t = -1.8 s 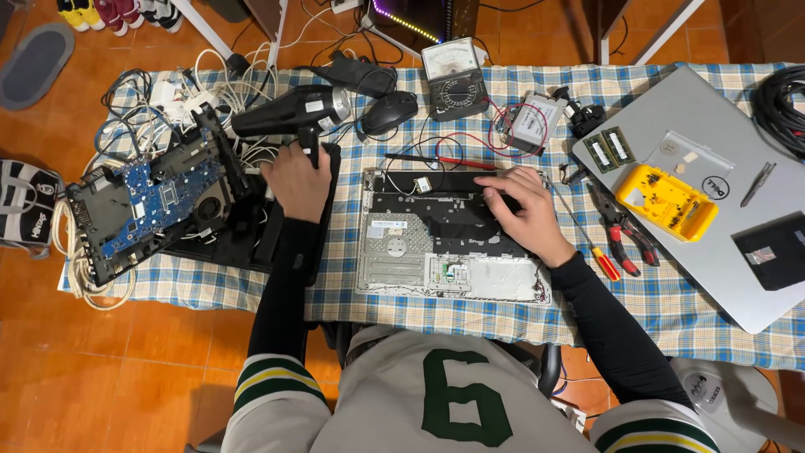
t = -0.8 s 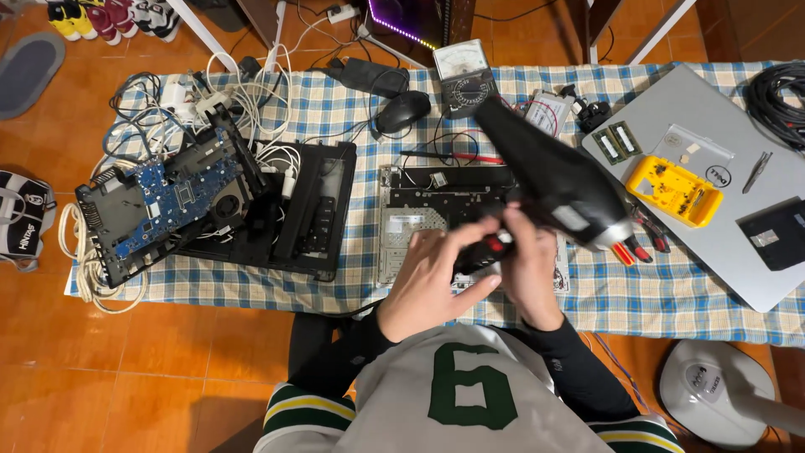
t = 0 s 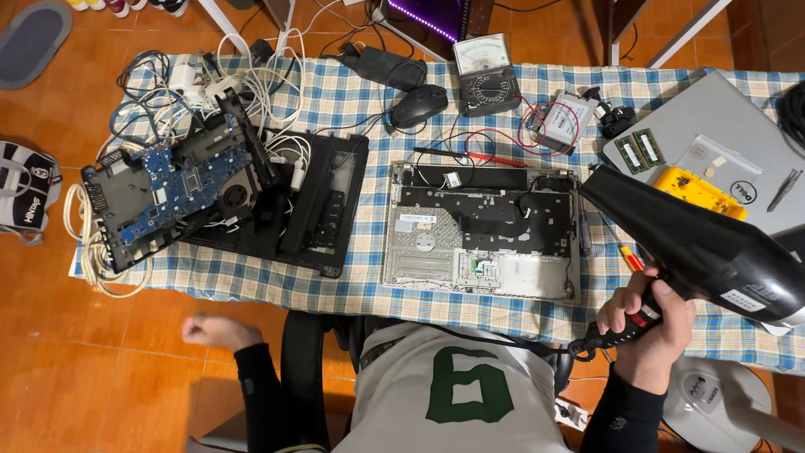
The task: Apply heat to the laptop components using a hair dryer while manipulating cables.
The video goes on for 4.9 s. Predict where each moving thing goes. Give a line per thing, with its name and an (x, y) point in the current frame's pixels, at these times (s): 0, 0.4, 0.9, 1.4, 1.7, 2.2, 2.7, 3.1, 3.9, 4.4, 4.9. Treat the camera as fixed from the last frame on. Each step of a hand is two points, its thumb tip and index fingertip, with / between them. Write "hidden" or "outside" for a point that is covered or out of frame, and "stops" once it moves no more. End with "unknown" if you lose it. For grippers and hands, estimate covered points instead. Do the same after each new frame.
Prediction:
black hair dryer: (702, 252) (691, 245) (682, 234) (687, 238) (677, 236) (651, 233) (676, 257) (656, 257) (596, 250) (608, 249) (644, 253)
left hand: (199, 298)/(195, 297) (216, 301)/(214, 298) (250, 326)/(249, 320) (271, 359)/(272, 352) (277, 390)/(279, 384) (353, 318)/(366, 304) (464, 156)/(472, 147) (460, 157)/(472, 153) (431, 142)/(451, 137) (426, 141)/(452, 138) (447, 205)/(450, 146)
right hand: (664, 286)/(645, 282) (651, 281)/(636, 274) (642, 273)/(628, 264) (642, 274)/(632, 262) (643, 273)/(632, 264) (622, 273)/(609, 265) (641, 295)/(630, 280) (620, 294)/(614, 280) (569, 286)/(565, 276) (580, 286)/(573, 273) (610, 286)/(602, 277)

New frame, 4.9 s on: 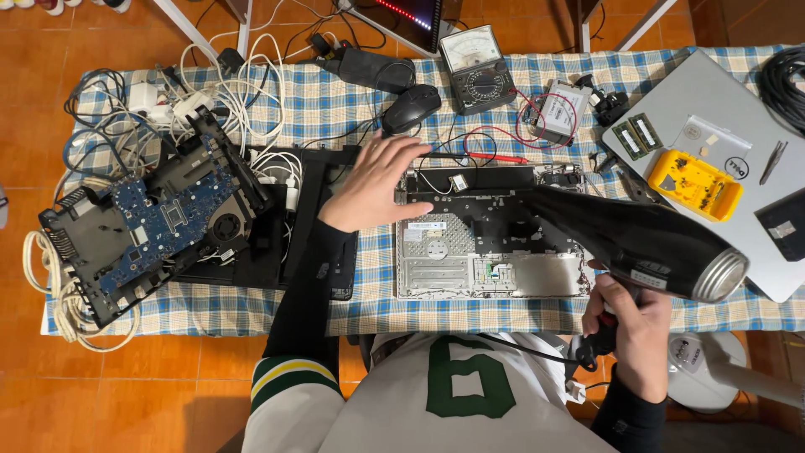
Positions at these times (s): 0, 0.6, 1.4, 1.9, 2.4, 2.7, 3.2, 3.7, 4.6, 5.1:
black hair dryer: (636, 245) (629, 253) (618, 253) (608, 254) (605, 254) (597, 252) (579, 247) (573, 244) (548, 232) (517, 237)
left hand: (431, 210)/(428, 148) (425, 220)/(420, 158) (424, 222)/(419, 163) (424, 222)/(418, 156) (423, 224)/(418, 160) (424, 227)/(417, 160) (399, 155)/(405, 141) (368, 129)/(387, 140) (362, 134)/(388, 137) (372, 137)/(391, 131)
right hand: (603, 278)/(593, 269) (599, 290)/(590, 285) (589, 288)/(580, 278) (581, 289)/(569, 278) (579, 288)/(568, 276) (571, 288)/(562, 275) (556, 285)/(547, 274) (548, 284)/(539, 280) (527, 270)/(520, 263) (499, 278)/(496, 276)

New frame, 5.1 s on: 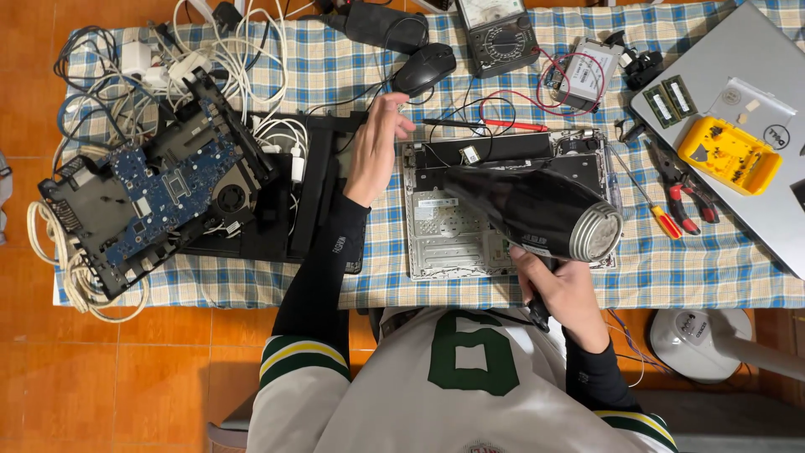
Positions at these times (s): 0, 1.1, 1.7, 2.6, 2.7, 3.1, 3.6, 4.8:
black hair dryer: (537, 213) (563, 217) (577, 229) (577, 226) (576, 227) (577, 226) (672, 224) (666, 224)
small wireless card with thin antenna cables: (469, 155) (466, 156) (459, 167) (465, 142) (465, 141) (464, 150) stops
left hand: (383, 103)/(404, 96) (437, 163)/(440, 147) (439, 163)/(437, 150) (445, 155)/(431, 150) (444, 152)/(430, 148) (443, 158)/(436, 150) (434, 134)/(432, 131) (434, 137)/(432, 135)
right hand: (516, 254)/(513, 253) (539, 255)/(535, 249) (548, 265)/(545, 253) (550, 264)/(544, 252) (549, 263)/(543, 252) (550, 265)/(544, 253) (629, 257)/(618, 245) (627, 256)/(617, 245)

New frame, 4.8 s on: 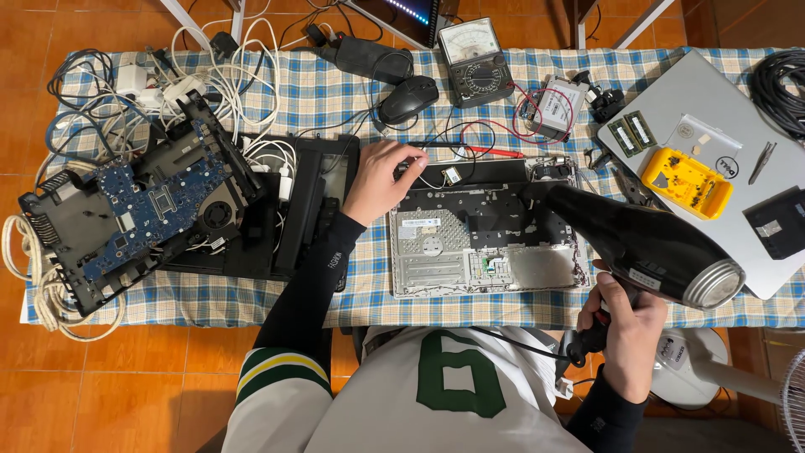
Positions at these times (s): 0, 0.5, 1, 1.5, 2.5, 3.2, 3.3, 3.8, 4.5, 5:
black hair dryer: (638, 247) (645, 247) (632, 243) (638, 244) (632, 241) (637, 223) (634, 221) (632, 239) (658, 235) (665, 240)
left hand: (424, 163)/(421, 162) (424, 163)/(422, 161) (423, 160)/(424, 154) (427, 170)/(426, 163) (437, 181)/(430, 167) (429, 165)/(429, 160) (427, 163)/(427, 157) (422, 156)/(427, 150) (386, 136)/(408, 135) (389, 138)/(410, 140)
right hand: (604, 277)/(595, 267) (606, 277)/(596, 267) (599, 275)/(588, 267) (603, 273)/(597, 263) (598, 271)/(592, 263) (600, 253)/(594, 244) (597, 253)/(592, 244) (596, 270)/(587, 264) (615, 266)/(609, 256) (623, 268)/(618, 260)

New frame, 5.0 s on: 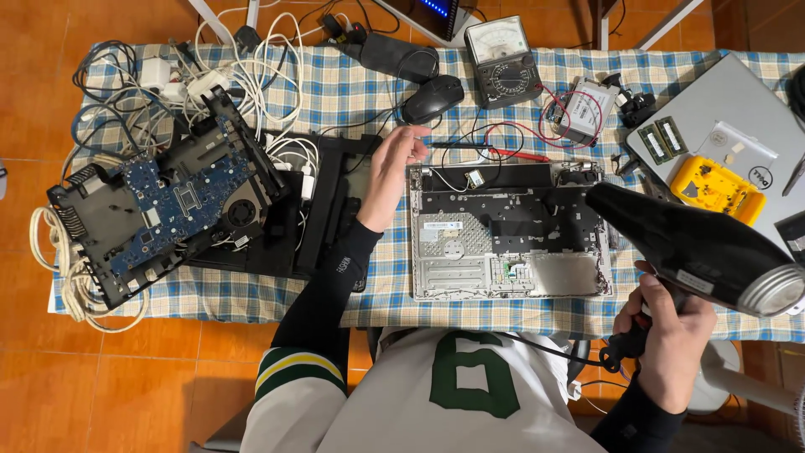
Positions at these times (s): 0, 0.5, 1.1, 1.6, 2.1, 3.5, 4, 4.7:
black hair dryer: (694, 249) (704, 264) (706, 270) (702, 268) (700, 270) stops
left hand: (408, 132)/(429, 135) (410, 131)/(431, 133) (407, 132)/(428, 133) (407, 133)/(428, 134) (406, 134)/(426, 135) outside outside/(547, 451) outside
right hand: (648, 277)/(642, 268) (655, 293)/(646, 278) (657, 299)/(648, 282) (651, 297)/(644, 282) (650, 296)/(644, 284) (644, 299)/(633, 293) stops

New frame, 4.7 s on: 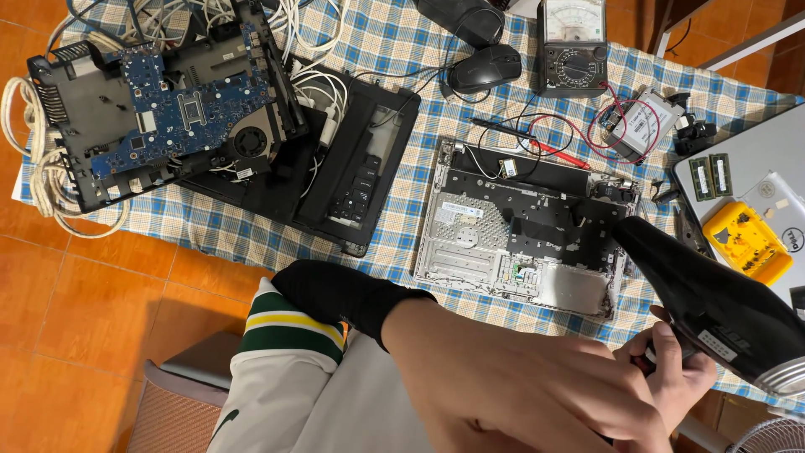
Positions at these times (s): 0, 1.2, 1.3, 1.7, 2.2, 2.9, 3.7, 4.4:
black hair dryer: (724, 311) (722, 313) (724, 313) (730, 314) (703, 307) (687, 296) (662, 279) (631, 267)
left hand: outside outside outside outside (536, 394)/(570, 448) (380, 311)/(383, 298) (368, 354)/(378, 343) (462, 110)/(464, 95)
right hand: (660, 323)/(651, 316) (658, 327)/(651, 320) (659, 327)/(652, 318) (665, 324)/(654, 315) (651, 326)/(636, 318) (641, 317)/(634, 303) (624, 301)/(616, 290) (594, 294)/(589, 283)

